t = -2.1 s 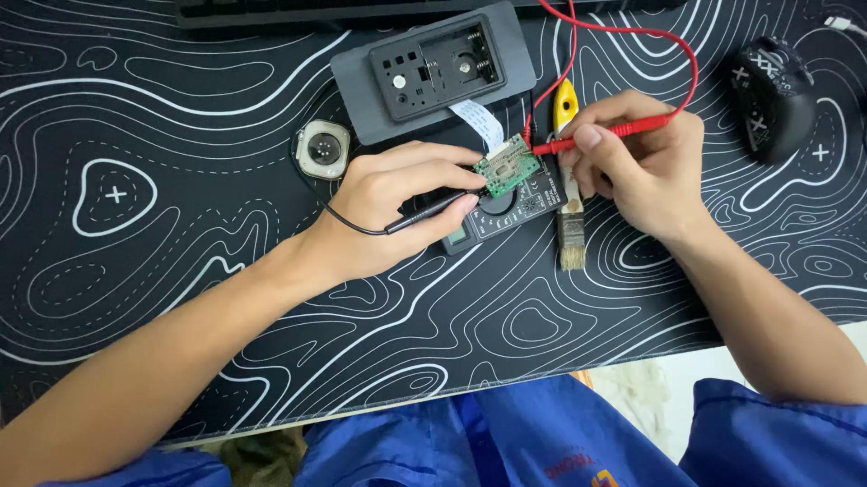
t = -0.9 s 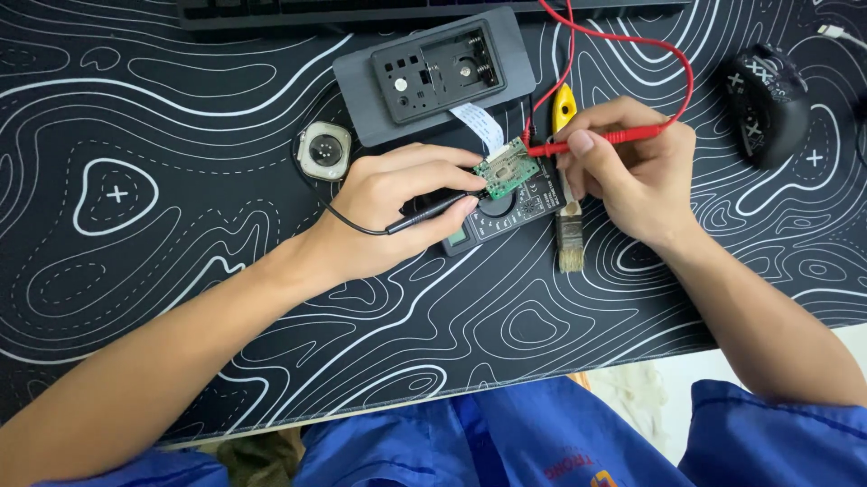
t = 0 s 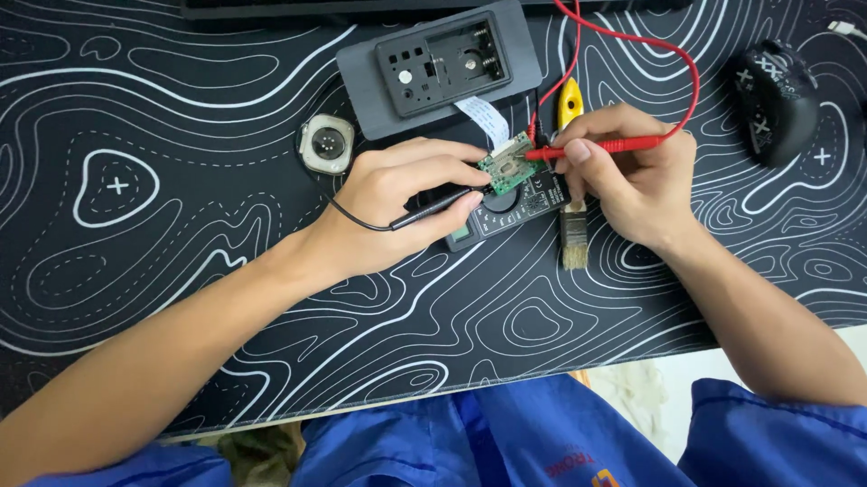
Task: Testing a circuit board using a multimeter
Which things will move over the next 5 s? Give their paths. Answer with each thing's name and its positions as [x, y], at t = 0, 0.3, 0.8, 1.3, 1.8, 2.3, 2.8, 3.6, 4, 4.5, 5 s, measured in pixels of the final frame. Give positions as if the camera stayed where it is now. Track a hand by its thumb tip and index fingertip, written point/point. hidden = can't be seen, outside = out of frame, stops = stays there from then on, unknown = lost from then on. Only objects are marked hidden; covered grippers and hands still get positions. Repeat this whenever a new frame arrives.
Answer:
red multimeter probe: [593, 147] [602, 140] [597, 144] [588, 146] [577, 155] stops
left hand: [476, 199]/[487, 184] [476, 198]/[487, 184] [477, 197]/[487, 185] [481, 196]/[491, 182] [482, 196]/[492, 181] [482, 197]/[491, 183] [482, 197]/[491, 183] [479, 199]/[488, 186] [478, 199]/[487, 187] [482, 199]/[489, 184] [477, 200]/[497, 169]
right hand: [572, 139]/[563, 139] [580, 127]/[572, 132] [574, 132]/[567, 136] [568, 142]/[557, 143] [556, 153]/[543, 155] [557, 149]/[545, 151] stops

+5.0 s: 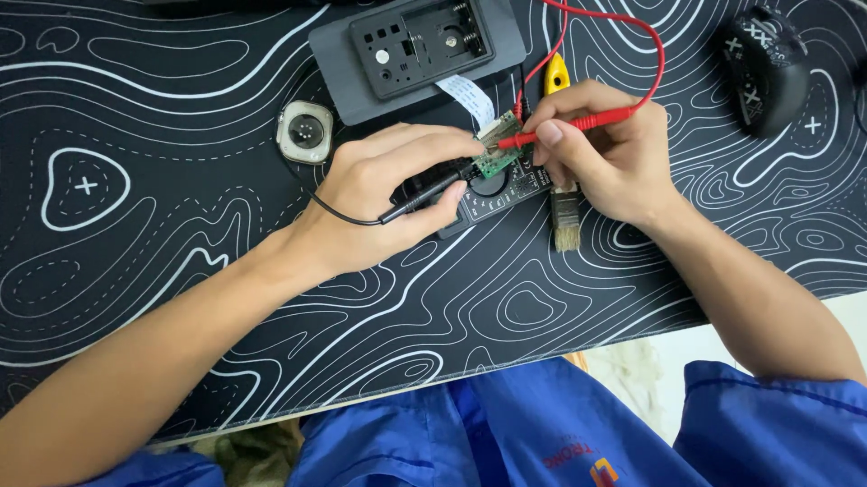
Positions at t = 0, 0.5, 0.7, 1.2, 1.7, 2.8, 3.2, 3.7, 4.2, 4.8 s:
left hand: [462, 183]/[480, 150] [468, 177]/[467, 166] [468, 178]/[466, 171] [466, 183]/[471, 168] stops

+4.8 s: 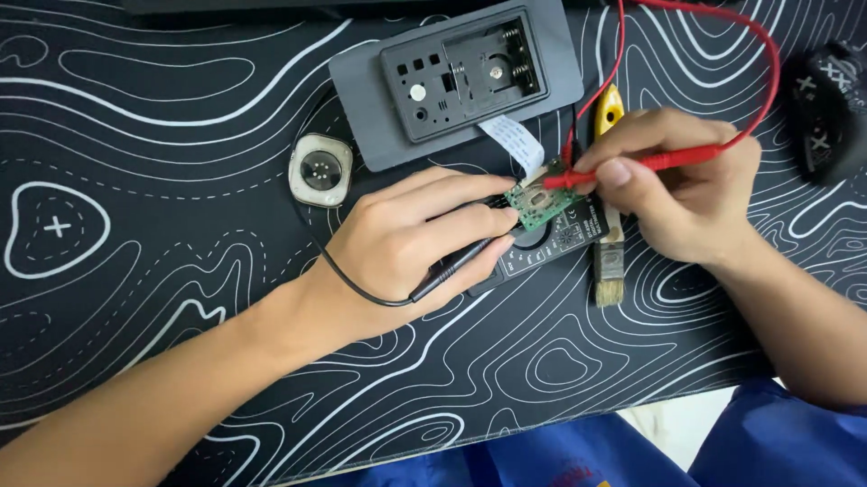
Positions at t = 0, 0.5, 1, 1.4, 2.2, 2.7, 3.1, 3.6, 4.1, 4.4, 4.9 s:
red multimeter probe: [629, 166] [636, 155] [636, 156] [652, 154] [621, 237] [612, 244] [615, 242] [651, 201] [619, 120] [593, 111] [566, 109]
right hand: [605, 157]/[589, 157] [612, 141]/[595, 149] [614, 135]/[594, 149] [632, 135]/[610, 154] [597, 226]/[598, 223] [582, 220]/[586, 226] [587, 231]/[591, 230] [621, 213]/[619, 200] [594, 128]/[586, 148] [565, 119]/[584, 154] [536, 131]/[568, 166]

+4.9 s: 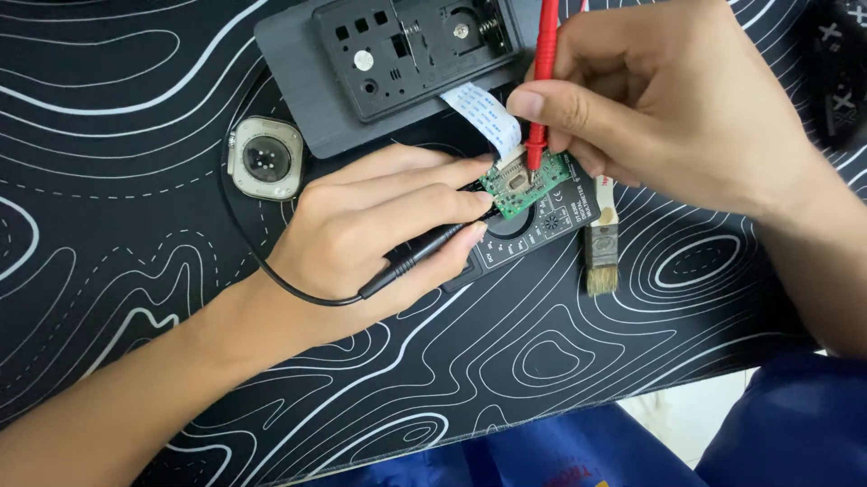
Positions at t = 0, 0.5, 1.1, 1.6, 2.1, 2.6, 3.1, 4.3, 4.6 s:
red multimeter probe: [543, 70] [545, 71] [537, 72] [536, 76] [531, 79] [530, 80] [648, 89] [635, 171] [636, 174]
right hand: [508, 99]/[547, 139] [510, 87]/[558, 130] [505, 98]/[553, 133] [508, 102]/[545, 126] [504, 106]/[527, 115] [505, 107]/[530, 111] [595, 129]/[595, 107] [600, 184]/[600, 154] [598, 180]/[585, 160]

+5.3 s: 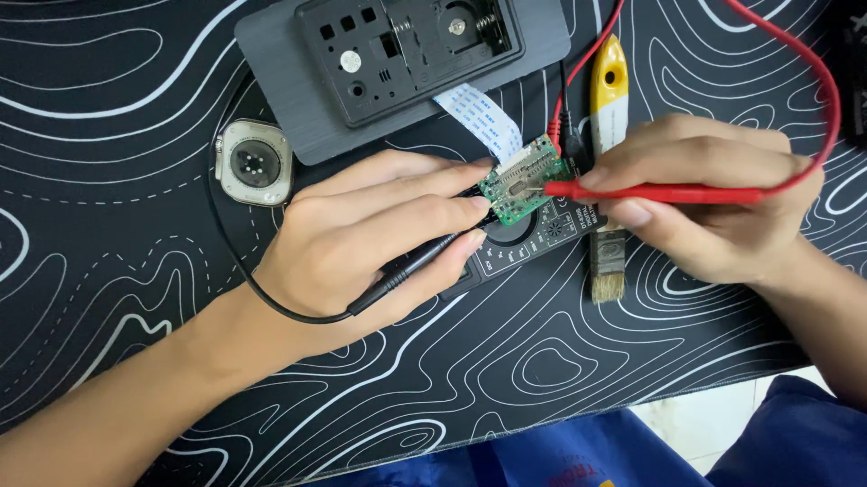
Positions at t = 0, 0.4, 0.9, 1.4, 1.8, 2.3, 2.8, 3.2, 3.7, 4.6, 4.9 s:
red multimeter probe: [650, 192] [604, 148] [609, 144] [611, 145] [609, 145] [610, 144] [621, 141] [695, 128] [670, 127] [657, 134] [676, 123]
black multimeter probe: [402, 273] [393, 272] [383, 280] [393, 273] [393, 287] [406, 303] [411, 300] stops
left hand: [479, 230]/[480, 213] [472, 240]/[479, 216] [464, 252]/[470, 227] [478, 240]/[481, 217] [488, 246]/[486, 220] [490, 235]/[486, 225] [492, 229]/[494, 215] [492, 227]/[494, 215] [491, 227]/[497, 213] [494, 229]/[496, 216] [489, 233]/[494, 217]
right hand: [617, 198]/[599, 172] [539, 211]/[550, 161] [541, 216]/[562, 163] [545, 211]/[562, 163] [542, 214]/[560, 165] [543, 214]/[559, 163] [593, 203]/[576, 150] [679, 134]/[665, 113] [635, 130]/[626, 118] [633, 132]/[632, 109] [640, 127]/[636, 105]

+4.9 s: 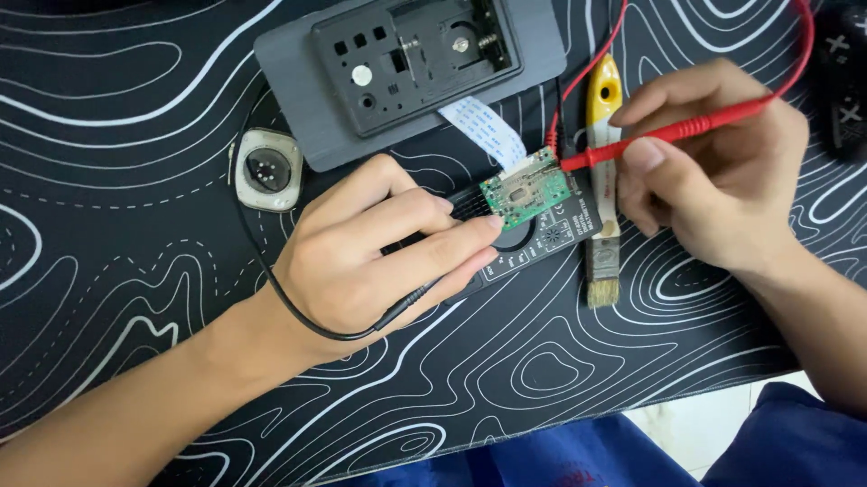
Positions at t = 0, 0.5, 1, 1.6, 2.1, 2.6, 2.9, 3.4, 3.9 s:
red multimeter probe: [660, 135] [650, 148] [646, 148] [625, 146] [636, 180] stops
black multimeter probe: [413, 296] [411, 296] [413, 295] [419, 293] [428, 301] [423, 264] [427, 273] [445, 289] [431, 290]
small green circuit board: [526, 189] [527, 190] [523, 192] [531, 194] [537, 202] [545, 165] [544, 179] [567, 195] [550, 185]
black smartphone: hidden hidden hidden hidden hidden outside outside outside [797, 216]
left hand: [487, 238]/[492, 222] [486, 239]/[491, 225] [485, 235]/[492, 227] [493, 244]/[498, 228] [496, 253]/[505, 236] [500, 214]/[508, 197] [500, 224]/[509, 209] [515, 243]/[534, 223] [504, 239]/[521, 224]
right hand: [628, 139]/[624, 119] [619, 147]/[612, 127] [618, 145]/[615, 125] [607, 162]/[617, 164] outside/[662, 431] outside outside [652, 465]/[638, 452] [795, 216]/outside

